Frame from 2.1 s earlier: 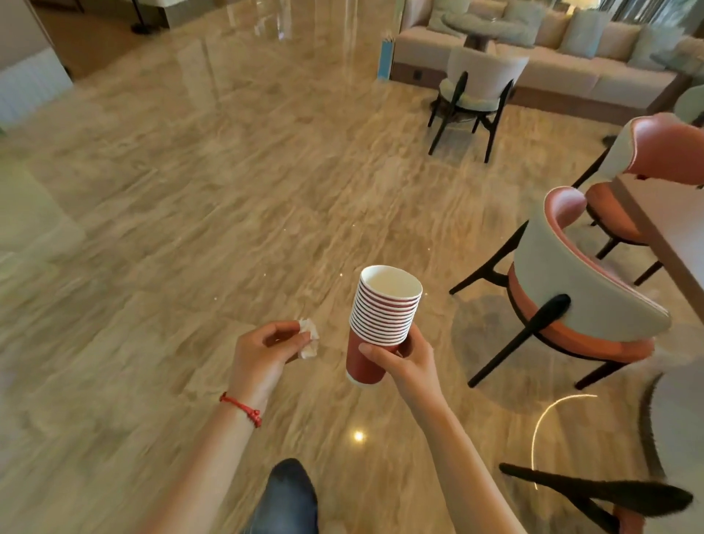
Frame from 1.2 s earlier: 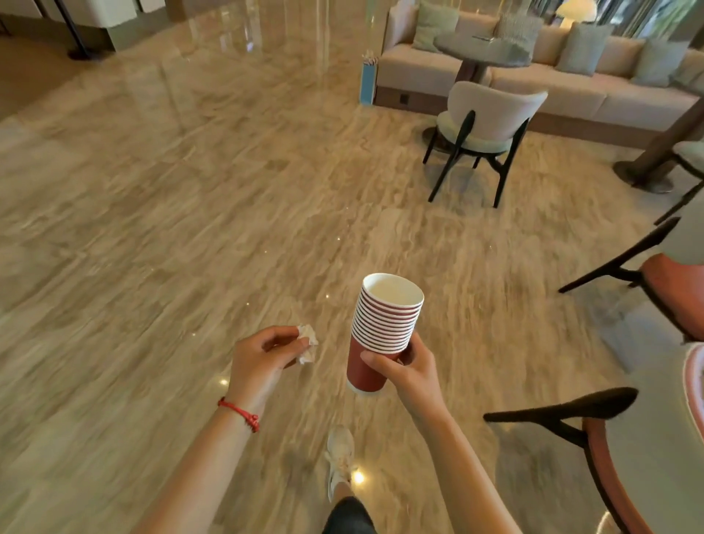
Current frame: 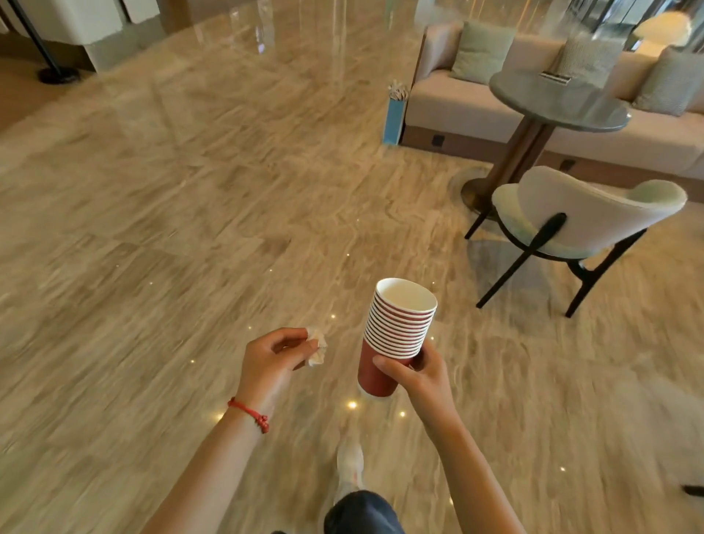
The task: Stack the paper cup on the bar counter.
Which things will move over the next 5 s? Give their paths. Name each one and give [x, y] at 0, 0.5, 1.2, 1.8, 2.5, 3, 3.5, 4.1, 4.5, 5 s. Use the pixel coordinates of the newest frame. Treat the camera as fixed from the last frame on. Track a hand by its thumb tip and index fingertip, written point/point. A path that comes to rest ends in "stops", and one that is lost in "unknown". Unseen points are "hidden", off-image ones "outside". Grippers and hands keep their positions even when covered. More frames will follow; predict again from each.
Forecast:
stack of red paper cups: [395, 338] [383, 165] [355, 78] [370, 36] [365, 8] outside outside outside outside outside
crumpled white tissue: [316, 347] [332, 176] [321, 79] [343, 42] [348, 9] outside outside outside outside outside
left hand: [316, 343]/[311, 333] [332, 175]/[329, 167] [321, 80]/[319, 73] [343, 42]/[341, 36] [348, 10]/[347, 5] [357, 0]/outside outside outside outside outside
right hand: [372, 362]/[387, 333] [371, 175]/[378, 167] [346, 85]/[351, 78] [363, 41]/[368, 37] [360, 11]/[364, 9] outside outside outside outside outside

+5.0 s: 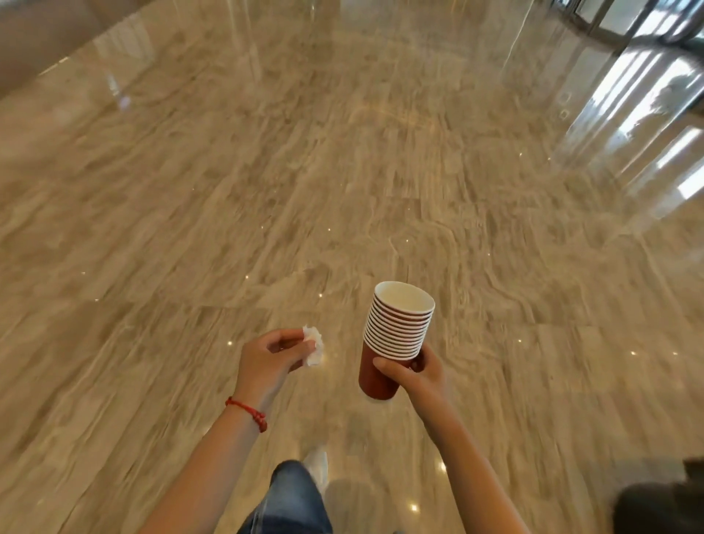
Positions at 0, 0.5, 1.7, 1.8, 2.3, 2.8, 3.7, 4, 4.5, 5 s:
stack of red paper cups: [394, 340] [424, 180] [424, 35] [426, 30] [425, 6] outside outside outside outside outside
crumpled white tissue: [312, 346] [371, 177] [394, 39] [398, 33] [403, 6] outside outside outside outside outside
left hand: [314, 343]/[308, 330] [372, 175]/[369, 168] [394, 38]/[392, 35] [398, 33]/[397, 29] [403, 6]/[402, 1] outside outside outside outside outside
right hand: [375, 364]/[388, 337] [409, 191]/[420, 178] [417, 41]/[421, 36] [419, 35]/[424, 30] [420, 9]/[424, 6] outside outside outside outside outside

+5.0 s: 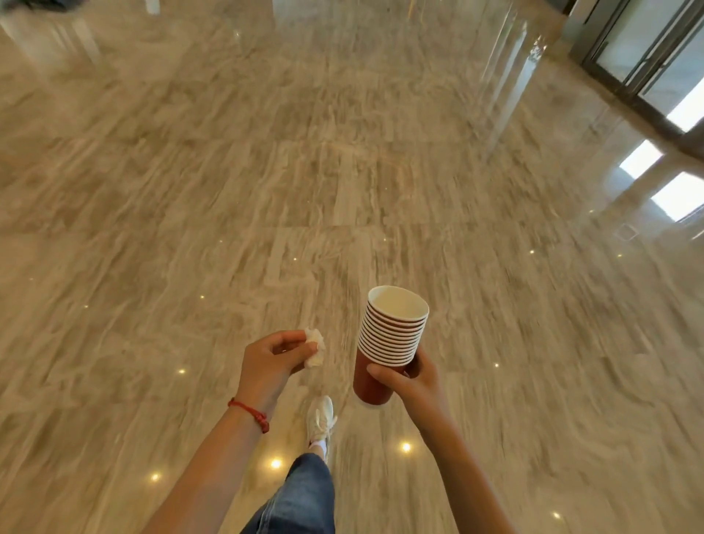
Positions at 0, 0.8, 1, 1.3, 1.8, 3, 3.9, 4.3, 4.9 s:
stack of red paper cups: [388, 345] [400, 106] [406, 76] [395, 54] [389, 17] outside outside outside outside
crumpled white tissue: [315, 347] [356, 110] [364, 74] [363, 52] [361, 13] outside outside outside outside
left hand: [315, 345]/[309, 333] [357, 110]/[354, 103] [364, 75]/[362, 68] [364, 52]/[362, 47] [362, 12]/[360, 10] outside outside outside outside
right hand: [369, 371]/[383, 339] [388, 117]/[397, 106] [397, 85]/[403, 76] [387, 61]/[393, 55] [382, 21]/[389, 16] outside outside outside outside

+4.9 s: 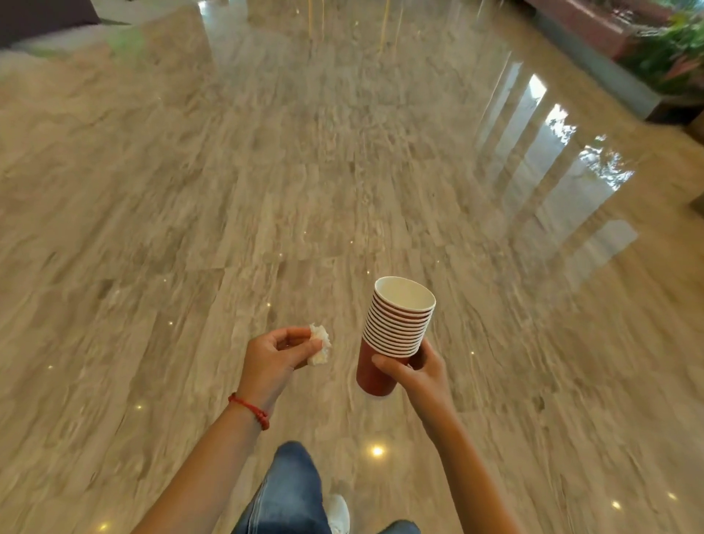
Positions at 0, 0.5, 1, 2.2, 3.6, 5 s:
stack of red paper cups: [394, 336] [386, 172] [395, 112] [420, 34] [518, 22] [650, 22]
crumpled white tissue: [319, 344] [344, 178] [357, 113] [394, 30] [504, 13] [637, 12]
left hand: [321, 340]/[314, 329] [345, 176]/[342, 170] [357, 113]/[355, 106] [395, 30]/[394, 27] [506, 13]/[507, 11] [638, 13]/[640, 10]
right hand: [372, 363]/[386, 331] [372, 185]/[382, 171] [384, 121]/[392, 111] [412, 38]/[418, 35] [509, 23]/[519, 22] [639, 24]/[649, 22]

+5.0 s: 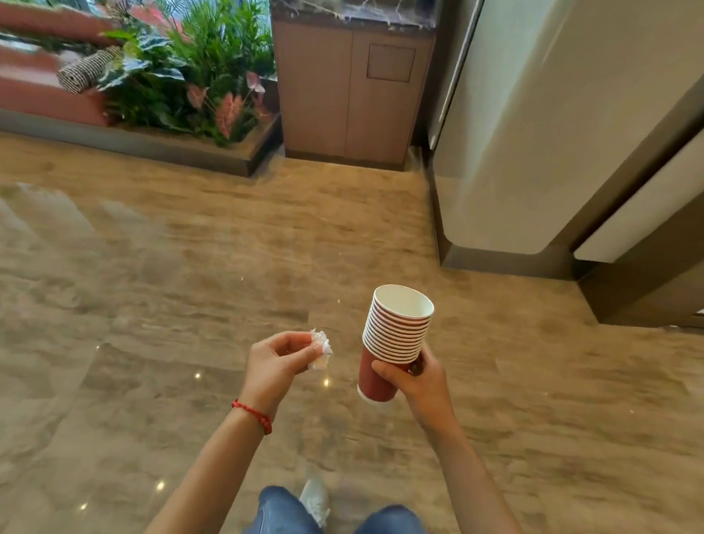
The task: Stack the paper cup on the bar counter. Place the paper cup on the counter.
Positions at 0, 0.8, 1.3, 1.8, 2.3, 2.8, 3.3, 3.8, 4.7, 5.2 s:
stack of red paper cups: [393, 344] [395, 151] [391, 90] [403, 56] [412, 34] [420, 18] [425, 18] [429, 20] stops
crumpled white tissue: [320, 349] [356, 129] [360, 65] [374, 35] [387, 10] [395, 0] [402, 4] [406, 1] stops
left hand: [325, 344]/[322, 340] [359, 128]/[356, 125] [361, 64]/[360, 62] [375, 34]/[374, 32] [388, 10]/[388, 6] [396, 1]/outside [404, 3]/[402, 2] [407, 1]/outside stops
right hand: [373, 371]/[388, 342] [384, 140]/[394, 127] [380, 72]/[388, 65] [394, 35]/[401, 35] [404, 16]/[411, 12] [410, 4]/outside [414, 5]/outside [417, 7]/[429, 5] stops

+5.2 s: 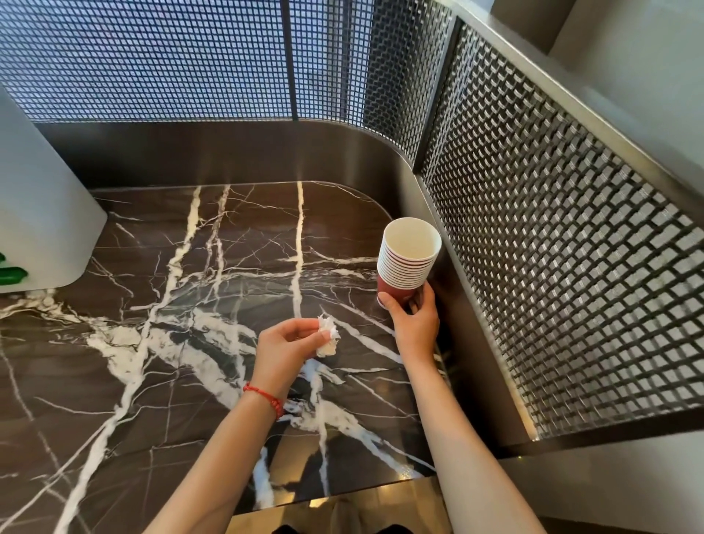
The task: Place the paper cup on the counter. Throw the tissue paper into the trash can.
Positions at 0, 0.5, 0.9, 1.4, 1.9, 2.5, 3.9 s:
crumpled white tissue: [327, 336] [298, 397] [261, 506] outside outside [302, 494] hidden
left hand: [330, 332]/[325, 324] [300, 389]/[294, 381] [266, 491]/[258, 485] outside outside [301, 488]/[297, 488] outside/[293, 519]
right hand: [378, 295]/[414, 275] [379, 360]/[403, 335] [346, 482]/[369, 433] outside outside/[348, 493] [338, 497]/[344, 462] outside/[359, 513]

